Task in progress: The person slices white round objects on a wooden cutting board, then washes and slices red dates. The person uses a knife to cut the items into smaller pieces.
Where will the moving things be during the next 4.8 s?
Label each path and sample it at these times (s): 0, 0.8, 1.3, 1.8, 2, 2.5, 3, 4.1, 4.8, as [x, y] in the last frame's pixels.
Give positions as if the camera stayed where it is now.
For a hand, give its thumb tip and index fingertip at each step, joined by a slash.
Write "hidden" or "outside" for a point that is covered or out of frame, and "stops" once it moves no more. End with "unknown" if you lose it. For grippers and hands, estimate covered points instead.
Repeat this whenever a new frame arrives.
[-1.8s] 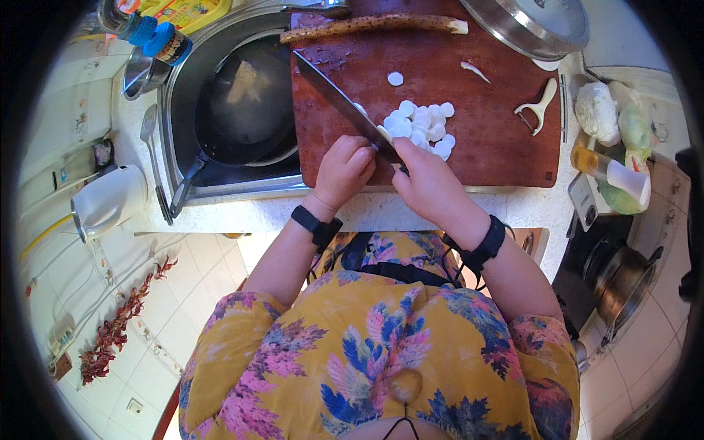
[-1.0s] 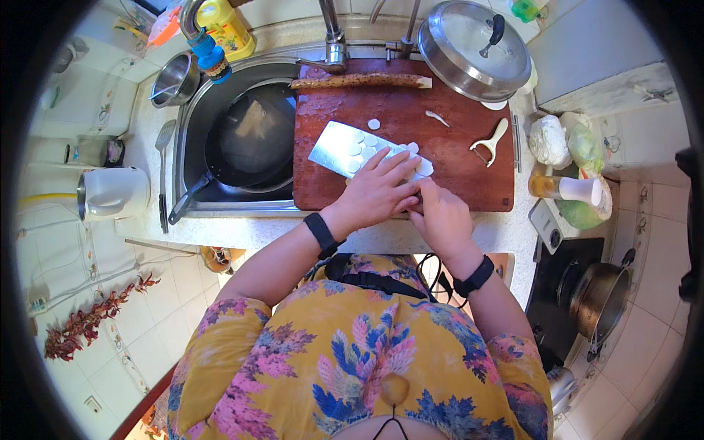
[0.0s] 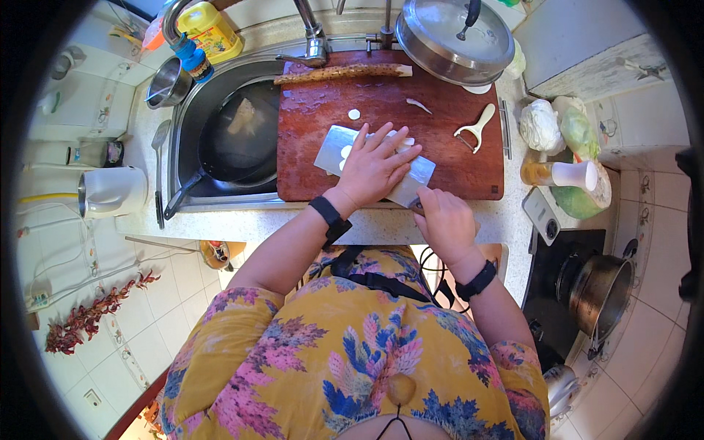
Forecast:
cleaver with wooden handle: [380, 165] [454, 177] [460, 191] [454, 168] [443, 156] [435, 149] [342, 143] [398, 208] [370, 205]
left hand: [407, 167]/[420, 148] [401, 108]/[400, 98] [403, 105]/[399, 99] [389, 107]/[394, 104] [397, 105]/[402, 103] [402, 106]/[404, 99] [281, 102]/[279, 98] [366, 161]/[353, 133] [372, 158]/[355, 130]
right hand: [419, 213]/[422, 196] [469, 242]/[476, 226] [470, 245]/[466, 239] [467, 205]/[459, 208] [460, 191]/[451, 195] [459, 181]/[450, 186] [385, 177]/[376, 183] [405, 250]/[395, 257] [375, 232]/[368, 241]

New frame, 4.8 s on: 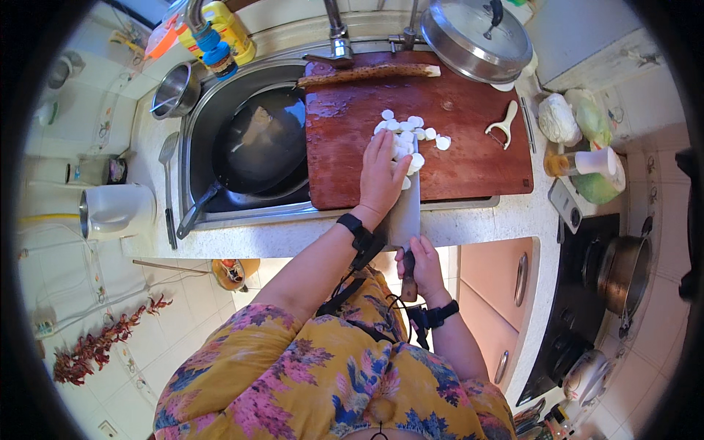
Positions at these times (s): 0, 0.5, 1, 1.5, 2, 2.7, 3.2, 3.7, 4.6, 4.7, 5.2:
cleaver with wooden handle: [406, 209] [359, 177] [110, 231] [84, 240] [85, 230] [448, 181] [444, 180] [400, 165] [364, 170] [347, 165] [126, 217]
large pile of white yam slices: [404, 152] [289, 119] [55, 253] [57, 246] hidden hidden hidden hidden hidden hidden hidden
small pile of white yam slices: [418, 128] [418, 128] [418, 128] [418, 128] [418, 128] [418, 128] [418, 128] [392, 124] [347, 133] [322, 129] hidden
left hand: [408, 160]/[388, 132] [332, 116]/[289, 90] [100, 184]/[75, 189] [91, 195]/[85, 193] [87, 201]/[87, 192] [300, 153]/[301, 131] [406, 134]/[394, 108] [401, 125]/[391, 110] [352, 118]/[350, 100] [328, 114]/[323, 92] [112, 178]/[93, 162]
right hand: [414, 236]/[407, 246] [388, 207]/[378, 219] [117, 220]/[130, 233] [81, 226]/[92, 233] [88, 222]/[95, 226] [439, 218]/[440, 221] [436, 213]/[435, 215] [390, 200]/[393, 204] [362, 205]/[365, 207] [349, 204]/[353, 205] [136, 230]/[144, 229]

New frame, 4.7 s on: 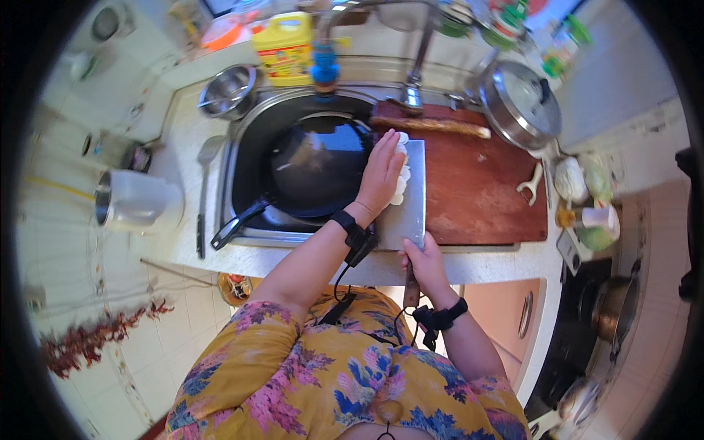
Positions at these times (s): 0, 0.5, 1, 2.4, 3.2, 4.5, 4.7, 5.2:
cleaver with wooden handle: [407, 206] [154, 231] [96, 236] [429, 180] [457, 195] [455, 181] [452, 182] [448, 177]
left hand: [402, 157]/[398, 135] [167, 167]/[141, 140] [109, 181]/[111, 172] [157, 242]/[154, 239] [166, 227]/[164, 219] [262, 205]/[265, 206] [269, 207]/[276, 203] [262, 214]/[267, 209]
right hand: [406, 240]/[407, 241] [189, 233]/[196, 234] [117, 225]/[124, 225] [454, 205]/[453, 214] [463, 222]/[464, 223] [449, 224]/[465, 213] [447, 225]/[464, 215] [443, 224]/[460, 214]

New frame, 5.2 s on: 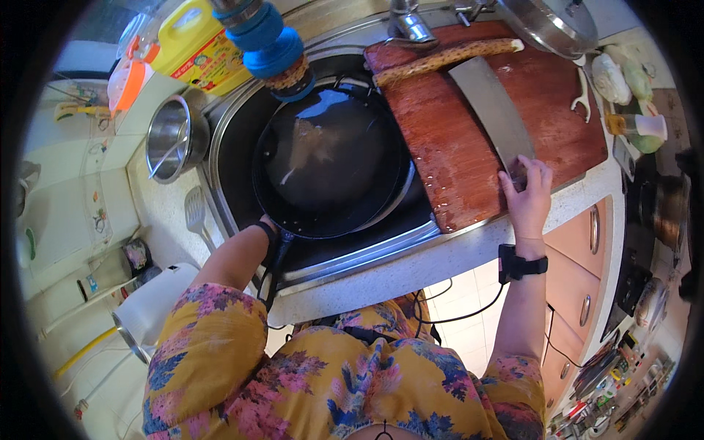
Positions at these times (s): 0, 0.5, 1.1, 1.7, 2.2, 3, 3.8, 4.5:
cleaver with wooden handle: [497, 119] [498, 122] [516, 129] [511, 122] stops
chrome faucet lever: [410, 41] [410, 41] [410, 41] hidden hidden [417, 34] [415, 32] [401, 26]
left hand: [288, 224]/[290, 216] [265, 225]/[266, 223] [256, 239]/[258, 238] [241, 226]/[247, 221] [252, 211]/[258, 200] [326, 60]/[324, 68] [336, 58]/[331, 60] [312, 185]/[319, 183]
right hand: [503, 173]/[520, 157] [510, 181]/[519, 163] [521, 175]/[532, 162] [436, 148]/[433, 131] [436, 83]/[438, 50] [410, 55]/[411, 51] [409, 53]/[408, 50] [402, 33]/[403, 20]

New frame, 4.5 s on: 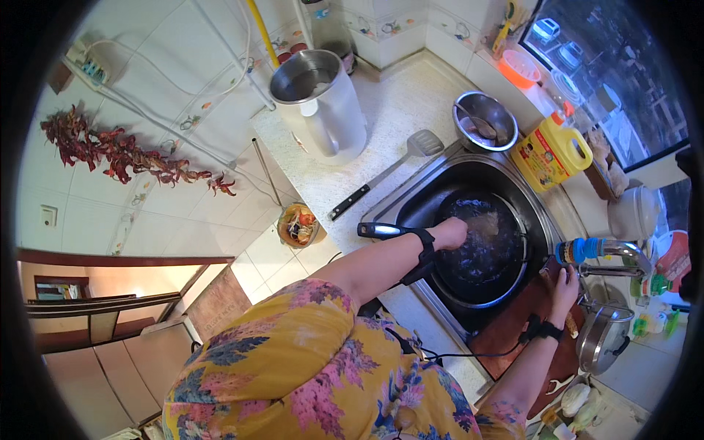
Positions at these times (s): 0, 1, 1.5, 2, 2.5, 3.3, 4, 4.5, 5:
chrome faucet lever: [568, 267] hidden hidden [567, 285] [567, 285] [567, 285] [567, 285] [567, 285] hidden
left hand: [454, 239]/[456, 243] [373, 168]/[379, 152] [403, 237]/[411, 224] [457, 297]/[470, 290] [483, 360]/[494, 354] [541, 374]/[550, 368] [548, 399]/[561, 389] [539, 381]/[546, 367] [536, 405]/[542, 401]
right hand: [564, 269]/[570, 265] [532, 294]/[537, 288] [515, 320]/[521, 316] [521, 396]/[528, 396] [555, 380]/[561, 375] [552, 406]/[556, 393] unknown

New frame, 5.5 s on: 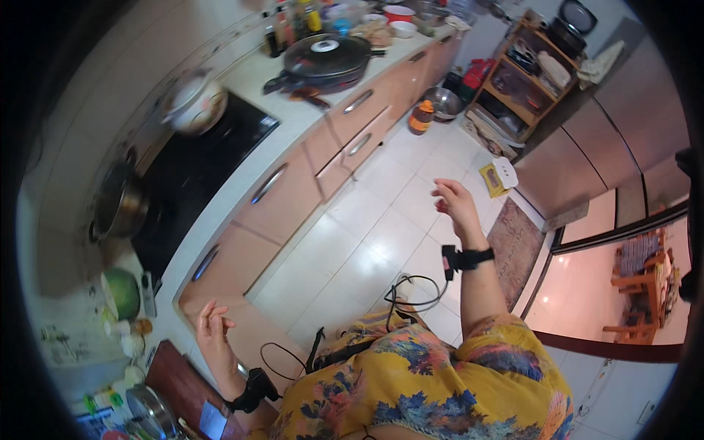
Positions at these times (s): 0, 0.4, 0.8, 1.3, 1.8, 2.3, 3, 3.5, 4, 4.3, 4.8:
clear plastic bag of red dates: [506, 80] [506, 80] [506, 80] [506, 80] [501, 80] [499, 81] [500, 86] [503, 94] [499, 75] stops
handful of red dates: hidden hidden hidden hidden hidden hidden hidden hidden [511, 84] [494, 64] [480, 56]
left hand: [212, 314]/[211, 299] [415, 178]/[411, 169] [454, 106]/[451, 105] [480, 77]/[479, 74] [497, 86]/[494, 86] [500, 86]/[494, 87] [505, 83]/[502, 82] [504, 87]/[502, 88] [496, 78]/[494, 81] [485, 61]/[491, 61] [467, 53]/[469, 48]
right hand: [439, 184]/[433, 182] [530, 188]/[525, 186] [538, 146]/[534, 145] [522, 112]/[520, 114] [505, 79]/[506, 80] [505, 90]/[503, 91] [501, 91]/[501, 89] [507, 100]/[507, 102] [511, 81]/[508, 79] [497, 64]/[495, 63] [498, 45]/[485, 42]

